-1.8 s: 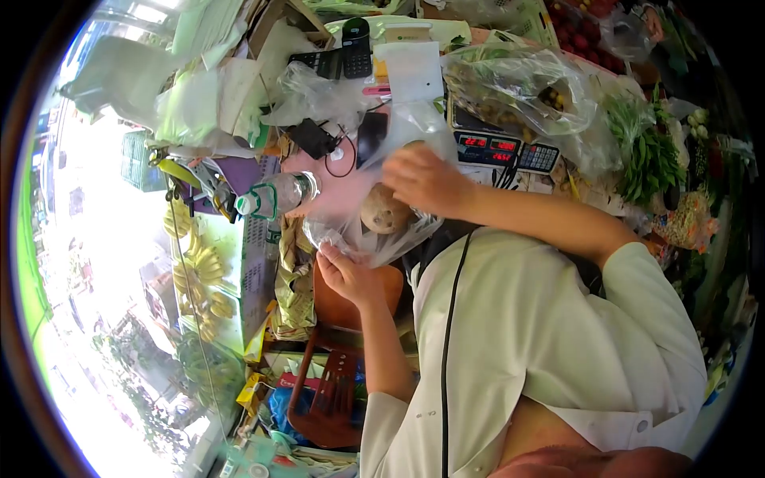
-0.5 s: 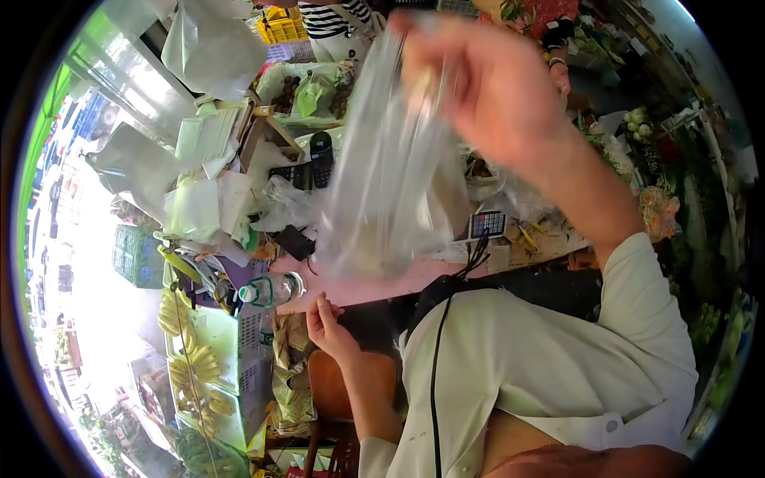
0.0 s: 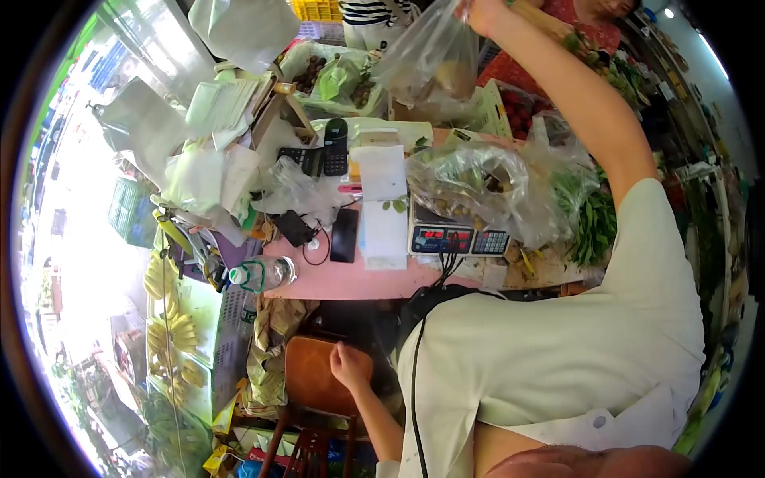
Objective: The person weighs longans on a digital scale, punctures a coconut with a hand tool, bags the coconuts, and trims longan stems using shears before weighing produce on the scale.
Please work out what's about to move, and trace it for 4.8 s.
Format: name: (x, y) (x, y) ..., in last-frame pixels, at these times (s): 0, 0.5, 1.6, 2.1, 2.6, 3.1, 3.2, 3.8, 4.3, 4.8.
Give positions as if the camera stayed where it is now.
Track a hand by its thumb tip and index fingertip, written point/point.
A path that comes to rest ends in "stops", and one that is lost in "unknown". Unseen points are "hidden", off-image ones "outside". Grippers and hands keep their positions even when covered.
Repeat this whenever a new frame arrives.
clear plastic bag of coconuts: (430, 69) (430, 108) (423, 95) stops
clear plastic bag of longans: (469, 185) (469, 185) (469, 185) (469, 141) (426, 113) (436, 116) stops
bunch of longans on leafy stems: (616, 74) (616, 74) (616, 74) (616, 74) (616, 74) (616, 74) (616, 74) (595, 171) (615, 164) (609, 166)
clear plastic bag for longans: (547, 191) (547, 191) (547, 191) (547, 191) (547, 191) (547, 191) (547, 191) (547, 191) (578, 199) (579, 192)
left hand: (340, 346)/(342, 345) (398, 402)/(401, 405) (362, 351)/(365, 354) (359, 347)/(357, 347) (371, 372)/(372, 373) (345, 309)/(345, 308) (363, 281)/(362, 280) (524, 163)/(518, 148) (545, 187)/(533, 179) (538, 192)/(544, 182)
right hand: outside (440, 67)/(439, 74) (521, 179)/(525, 159) (513, 58)/(501, 54) (452, 91)/(447, 89) (477, 188)/(473, 180) (507, 225)/(507, 216) (553, 167)/(556, 168) (554, 175)/(552, 176) (563, 168)/(562, 162)

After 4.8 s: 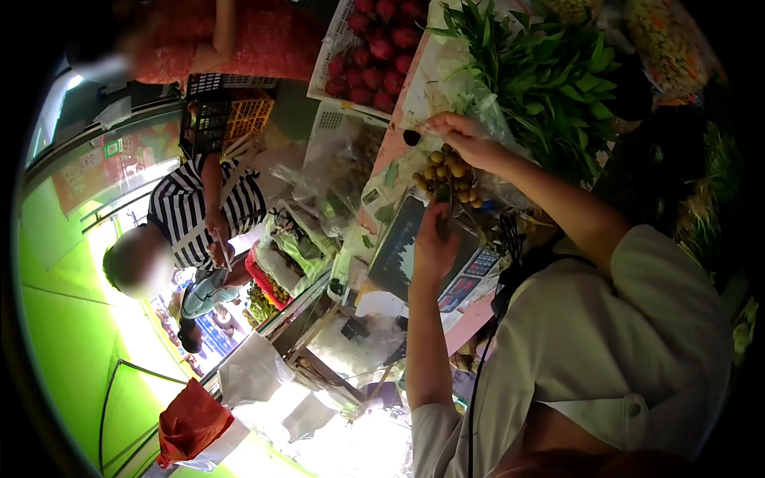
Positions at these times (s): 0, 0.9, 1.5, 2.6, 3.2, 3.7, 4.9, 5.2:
bunch of longans on leafy stems: (447, 177) (465, 197) (444, 195) (471, 203) (478, 199) (437, 198) (457, 194) (470, 203)
clear plastic bag for longans: (484, 173) (482, 179) (490, 177) (490, 183) (490, 186) (455, 182) (482, 179) (483, 181)
left hand: (451, 230)/(444, 206) (458, 246)/(442, 208) (436, 245)/(420, 220) (456, 245)/(462, 224) (444, 233)/(456, 208) (435, 222)/(435, 201) (456, 200)/(441, 199) (438, 208)/(429, 207)
right hand: (442, 130)/(432, 126) (472, 129)/(461, 122) (482, 143)/(471, 136) (478, 136)/(466, 126) (484, 155)/(469, 148) (455, 172)/(445, 156) (479, 158)/(476, 150) (492, 147)/(486, 146)

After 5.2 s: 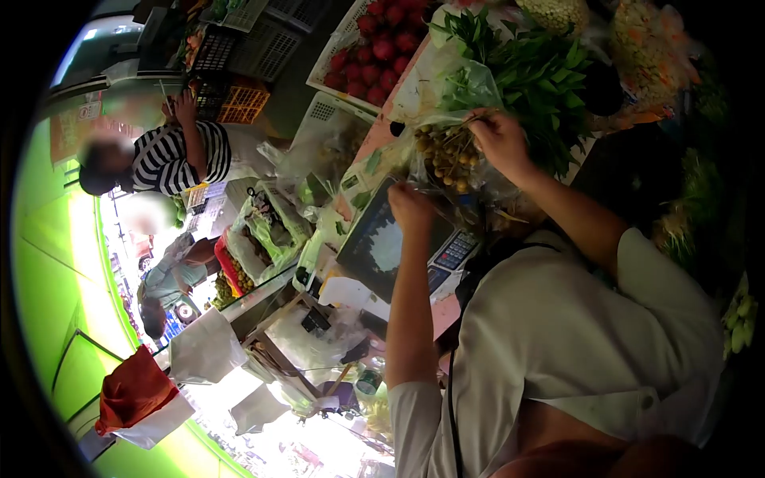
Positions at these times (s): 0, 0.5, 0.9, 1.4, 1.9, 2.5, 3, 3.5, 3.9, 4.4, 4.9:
bunch of longans on leafy stems: (448, 153) (423, 193) (369, 332) (371, 346) (381, 304) (382, 312) (382, 312) (369, 308) (368, 310) (376, 300) (373, 306)
clear plastic bag for longans: (460, 173) (461, 173) (412, 225) (390, 254) (384, 239) (383, 246) stops
yellow-handled shears: hidden (508, 219) (508, 219) (508, 219) (508, 219) (508, 219) (508, 219) (499, 229) (404, 291) (414, 324) (405, 324)
left hand: (415, 189)/(407, 188) (355, 213)/(358, 212) (355, 294)/(349, 291) (335, 298)/(358, 299) (368, 313)/(365, 308) (344, 325)/(341, 318) (388, 330)/(370, 324) (374, 325)/(374, 326) (366, 323)/(364, 323) (382, 317)/(378, 318) (373, 319)/(373, 322)
right hand: (472, 122)/(467, 122) (454, 115)/(445, 118) (383, 230)/(368, 232) (356, 275)/(342, 275) (351, 244)/(358, 231) (444, 244)/(436, 223) (513, 223)/(514, 187) (493, 248)/(495, 228) (405, 303)/(422, 292) (410, 333)/(418, 332) (401, 332)/(410, 333)

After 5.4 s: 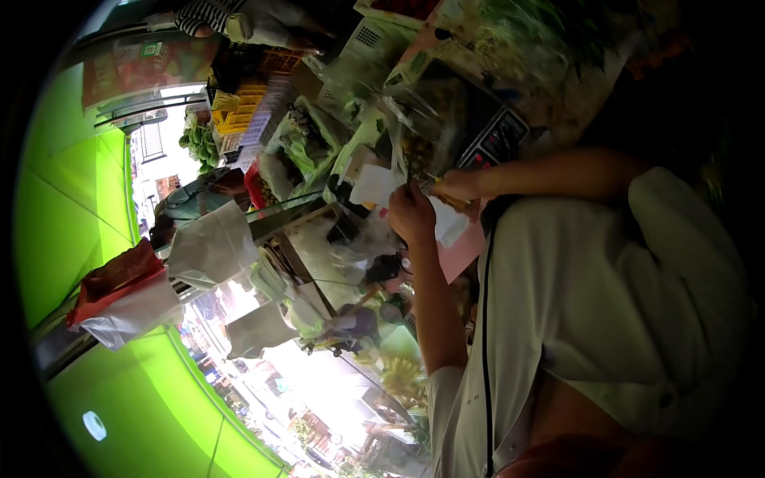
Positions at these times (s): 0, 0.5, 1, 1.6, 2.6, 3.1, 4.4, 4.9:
bunch of longans on leafy stems: (416, 149) (415, 153) (417, 157) (413, 165) (405, 172) (392, 186) (372, 220) (394, 123)
clear plastic bag for longans: (428, 122) (428, 122) (428, 122) (428, 122) (428, 122) (428, 122) (413, 142) (435, 131)
yellow-handled shears: (445, 189) (445, 175) (446, 178) (443, 159) (433, 163) (444, 191) (397, 99) (429, 74)
left hand: (414, 181)/(413, 191) (412, 190)/(408, 192) (416, 197)/(414, 191) (408, 195)/(407, 191) (404, 195)/(402, 195) (393, 189)/(393, 187) (360, 199)/(386, 206) (403, 116)/(399, 113)
right hand: (432, 191)/(443, 203) (456, 192)/(458, 188) (454, 195)/(468, 192) (440, 179)/(457, 183) (428, 178)/(445, 189) (434, 202)/(451, 211) (400, 120)/(396, 84) (433, 103)/(428, 96)

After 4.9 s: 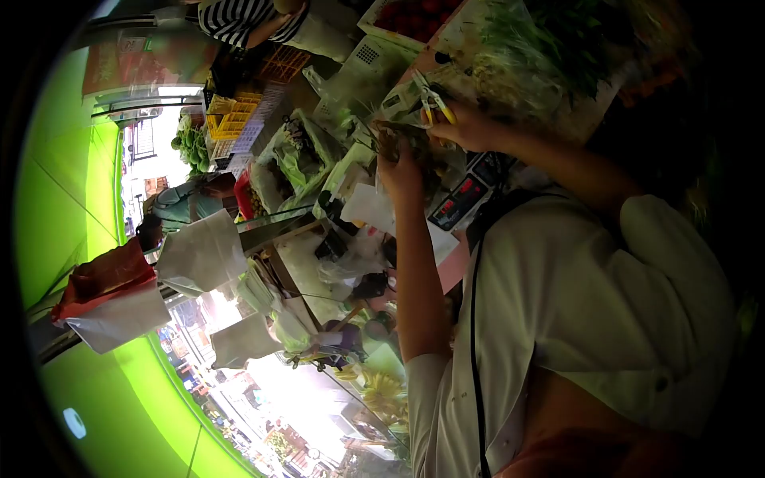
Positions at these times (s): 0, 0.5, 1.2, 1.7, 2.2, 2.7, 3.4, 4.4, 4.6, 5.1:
bunch of longans on leafy stems: (392, 146) (407, 164) (393, 179) (392, 185) (397, 181) (393, 180) (396, 184) (380, 182) (385, 182) (377, 193)
clear plastic bag for longans: (430, 155) (441, 127) (431, 144) stops
yellow-handled shears: (430, 100) (485, 59) (491, 81) (464, 128) (455, 180) (466, 177) (464, 173) (457, 188) (450, 183) (456, 193)
left hand: (401, 139)/(397, 136) (422, 150)/(415, 146) (405, 162)/(397, 159) (404, 170)/(398, 161) (412, 167)/(406, 158) (408, 165)/(403, 156) (413, 169)/(412, 162) (387, 167)/(387, 160) (400, 168)/(399, 160) (382, 175)/(379, 167)
right hand: (431, 129)/(427, 122) (464, 83)/(460, 80) (468, 106)/(468, 98) (452, 139)/(456, 150) (451, 195)/(455, 202) (454, 188)/(468, 193) (448, 179)/(464, 193) (438, 184)/(452, 201) (432, 184)/(443, 199) (437, 191)/(447, 209)

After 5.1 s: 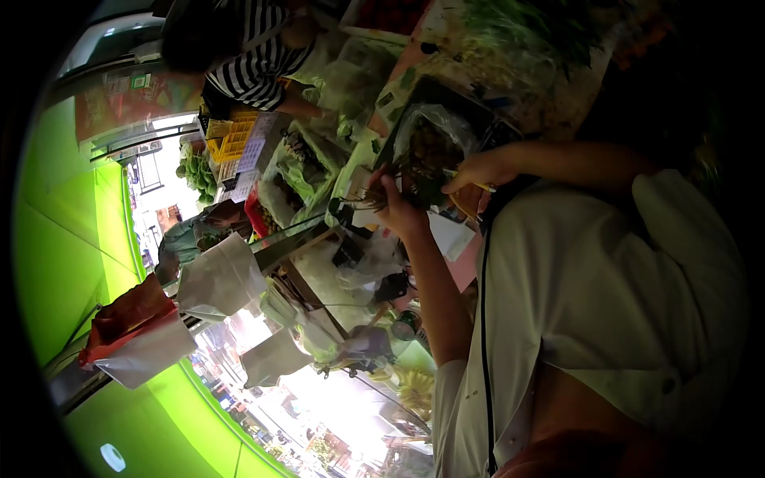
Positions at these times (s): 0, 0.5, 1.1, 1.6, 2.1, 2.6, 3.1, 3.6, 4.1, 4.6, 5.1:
bunch of longans on leafy stems: (382, 197) (386, 201) (389, 203) (392, 202) (390, 206) (404, 227) (398, 210) (451, 145) hidden hidden hidden
clear plastic bag for longans: (433, 141) (433, 141) (433, 141) (433, 141) (433, 141) (433, 141) (433, 141) (433, 141) (433, 141) (430, 156) (407, 162)
yellow-handled shears: (463, 185) (455, 187) (456, 183) (456, 168) (458, 158) (534, 98) hidden hidden hidden hidden hidden
left hand: (384, 178)/(381, 170) (380, 184)/(378, 176) (387, 186)/(385, 175) (389, 184)/(390, 174) (385, 196)/(387, 182) (367, 216)/(383, 210) (381, 204)/(395, 191) (466, 162)/(433, 123) (428, 216)/(402, 217) (417, 200)/(415, 199) (358, 200)/(365, 196)
right hand: (442, 186)/(456, 203) (436, 194)/(454, 204) (442, 193)/(459, 196) (443, 178)/(454, 183) (449, 173)/(462, 179) (519, 111)/(523, 102) (522, 110)/(536, 95) (472, 169)/(448, 124) (613, 125)/(618, 107) (592, 105)/(593, 97) (435, 113)/(433, 99)

